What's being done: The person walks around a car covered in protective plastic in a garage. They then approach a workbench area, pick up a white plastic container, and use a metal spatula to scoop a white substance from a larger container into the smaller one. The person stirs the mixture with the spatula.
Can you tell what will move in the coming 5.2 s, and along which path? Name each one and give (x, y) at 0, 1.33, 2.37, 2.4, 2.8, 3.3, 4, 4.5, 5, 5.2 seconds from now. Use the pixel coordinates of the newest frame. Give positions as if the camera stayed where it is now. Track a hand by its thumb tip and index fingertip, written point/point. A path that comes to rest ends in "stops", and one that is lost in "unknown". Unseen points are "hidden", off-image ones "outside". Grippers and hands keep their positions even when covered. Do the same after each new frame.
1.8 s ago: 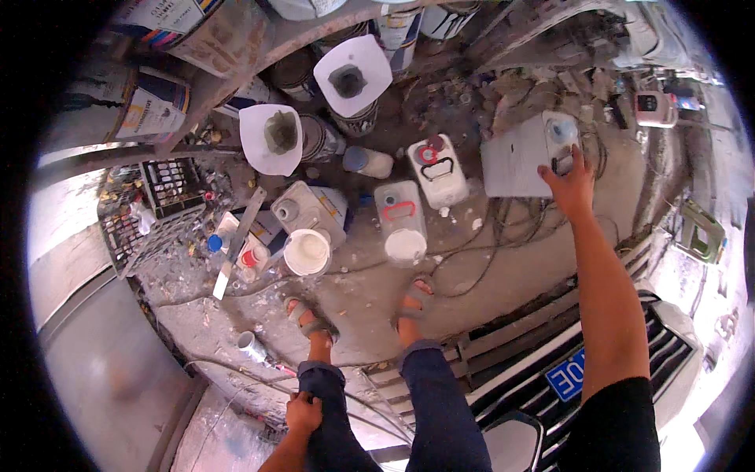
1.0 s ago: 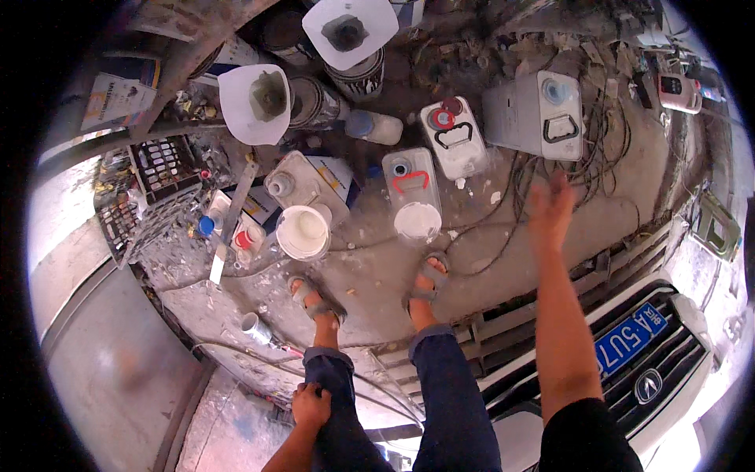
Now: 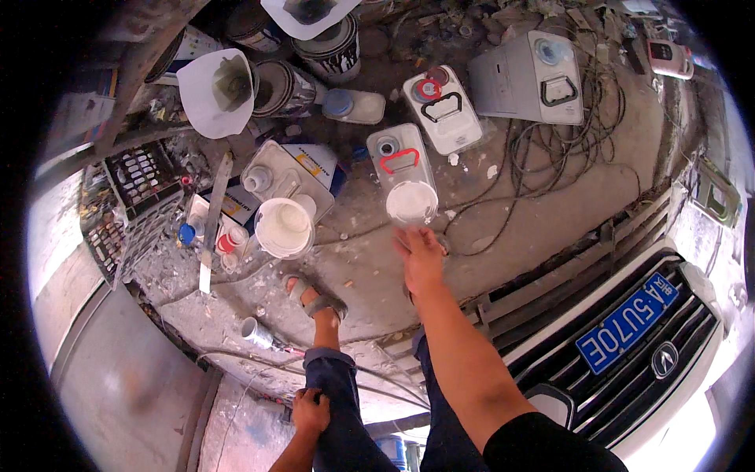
metal can with red handle: (399, 159) (399, 159) (390, 222) (388, 225) (381, 304) (320, 342) (301, 343) (302, 343) (294, 350) (294, 350)
left hand: (321, 400)/(316, 394) (324, 399)/(319, 394) (332, 400)/(326, 394) (332, 399)/(327, 394) (336, 396)/(331, 392) stops
right hand: (414, 229)/(410, 229) (447, 181)/(455, 178) (408, 241)/(427, 186) (411, 249)/(427, 191) (429, 308)/(413, 241) (352, 319)/(358, 245) (321, 304)/(352, 245) (330, 298)/(361, 245) stops

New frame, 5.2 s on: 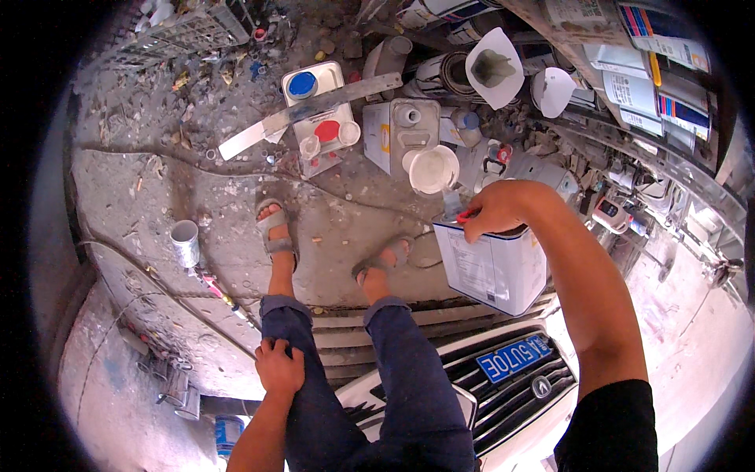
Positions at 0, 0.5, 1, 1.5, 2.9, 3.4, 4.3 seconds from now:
metal can with red handle: (491, 260) (489, 258) (479, 253) (453, 209) (457, 181) stops
long flat metal spatula: (308, 109) (308, 109) (308, 109) (308, 109) (308, 109) (317, 108) (264, 95)
left hand: (294, 351)/(285, 345) (293, 351)/(284, 346) (290, 351)/(281, 345) (284, 353)/(274, 346) (330, 122)/(330, 104) (336, 105)/(346, 83) (300, 96)/(306, 69)
right hand: (475, 239)/(482, 221) (478, 242)/(478, 217) (476, 267)/(485, 221) (435, 225)/(466, 198) (357, 273)/(358, 260) (336, 252)/(344, 224) (294, 147)/(319, 100)

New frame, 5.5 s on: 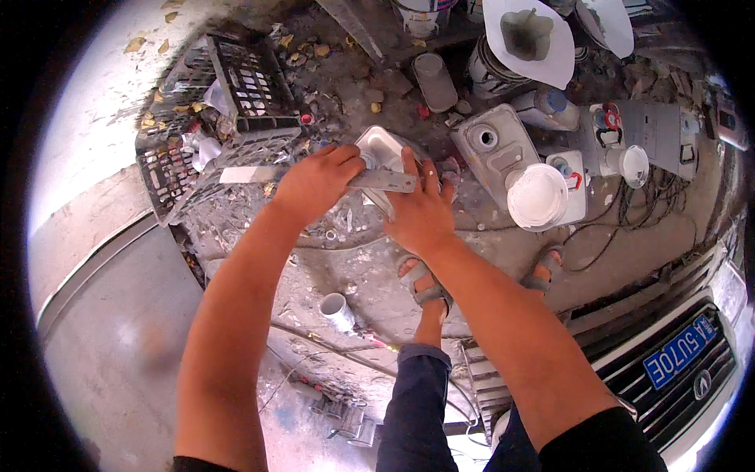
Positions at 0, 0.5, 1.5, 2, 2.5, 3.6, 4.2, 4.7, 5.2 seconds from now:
metal can with yellow label and red disc: (389, 165) (392, 164) (386, 166) (385, 166) (385, 167) (397, 242) (543, 337) (566, 324) (565, 326)
blue cap: hidden hidden (360, 169) hidden hidden (253, 247) (276, 262) (290, 270) (289, 266)
long flat metal spatula: (319, 176) (319, 169) (327, 192) (309, 170) (310, 166) (244, 246) (262, 258) (277, 267) (278, 265)
left hand: (348, 185)/(358, 167) (351, 178)/(359, 165) (361, 167)/(345, 167) (339, 187)/(351, 168) (358, 175)/(348, 166) (249, 247)/(248, 261) (273, 266)/(268, 270) (289, 276)/(284, 276) (287, 270)/(284, 270)
right hand: (395, 218)/(386, 174) (396, 216)/(390, 174) (392, 217)/(385, 171) (395, 218)/(389, 175) (394, 219)/(387, 171) (426, 296)/(423, 234) (561, 373)/(571, 313) (587, 340)/(590, 270) (590, 328)/(590, 263)

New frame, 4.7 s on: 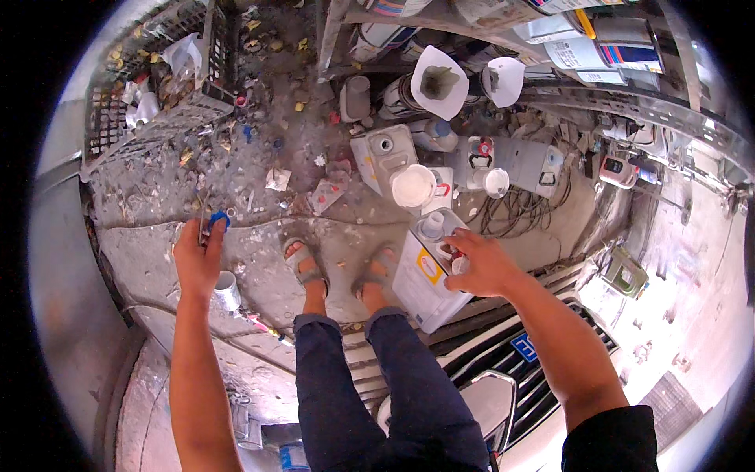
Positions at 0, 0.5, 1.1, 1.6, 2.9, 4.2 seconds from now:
metal can with yellow label and red disc: (434, 271) (433, 275) (426, 266) (390, 271) (304, 153) (320, 161)
blue cap: (218, 221) (214, 218) (216, 214) (220, 214) (239, 162) (288, 143)
long flat metal spatula: (202, 219) (200, 219) (203, 221) (209, 221) (226, 168) (279, 123)
left hand: (218, 224)/(211, 226) (214, 221)/(208, 223) (218, 217)/(209, 228) (228, 218)/(216, 225) (243, 170)/(228, 168) (288, 144)/(266, 134)
right hand: (452, 286)/(450, 240) (453, 277)/(450, 236) (448, 288)/(450, 244) (401, 313)/(403, 268) (299, 194)/(307, 154) (321, 283)/(329, 242)

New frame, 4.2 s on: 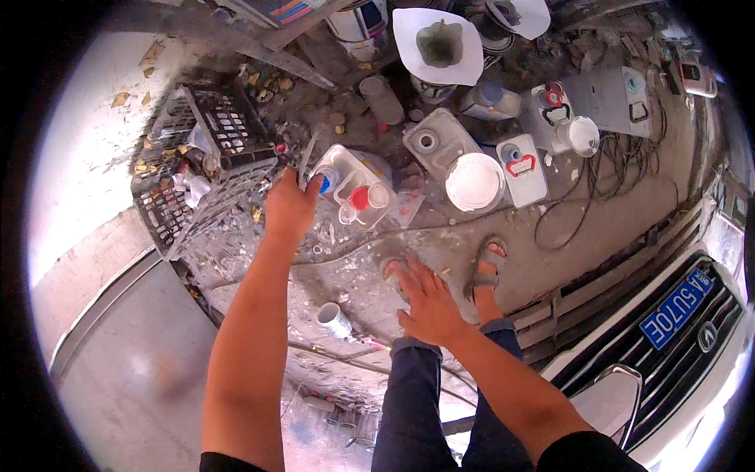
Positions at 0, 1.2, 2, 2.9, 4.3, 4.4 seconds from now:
long flat metal spatula: (304, 165) (470, 303) (596, 246) (558, 210) (551, 203) (549, 203)
left hand: (322, 181)/(299, 180) (530, 327)/(556, 285) (477, 245)/(478, 248) (481, 205)/(484, 207) (460, 208)/(460, 209) (461, 208)/(461, 209)
right hand: (402, 313)/(401, 269) (534, 314)/(516, 299) (597, 258)/(599, 239) (552, 220)/(552, 202) (544, 213)/(542, 194) (542, 214)/(541, 195)

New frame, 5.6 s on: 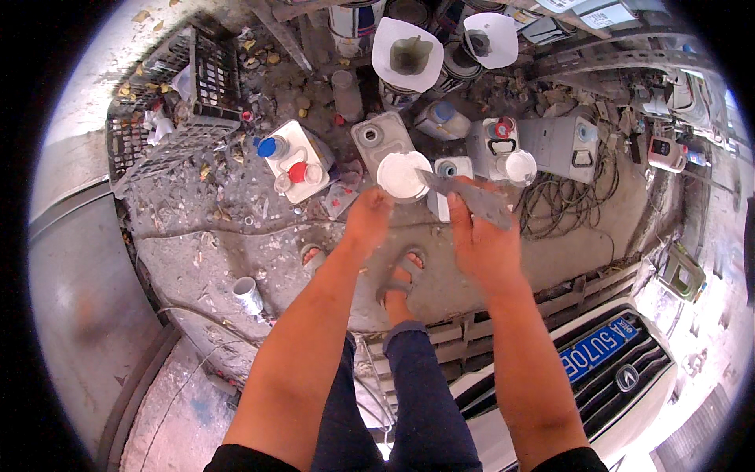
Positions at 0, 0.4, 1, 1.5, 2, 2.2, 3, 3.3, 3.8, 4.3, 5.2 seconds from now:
long flat metal spatula: (464, 195) (467, 206) (478, 205) (473, 209) (471, 212) (468, 194) (454, 211) (467, 205) (473, 206) (475, 207) (457, 208)
right hand: (453, 204)/(456, 186) (455, 213)/(456, 191) (459, 210)/(460, 193) (454, 213)/(457, 195) (449, 216)/(456, 197) (457, 203)/(461, 183) (442, 216)/(447, 200) (456, 214)/(460, 192) (458, 209)/(463, 188) (459, 212)/(464, 190) (447, 213)/(455, 195)

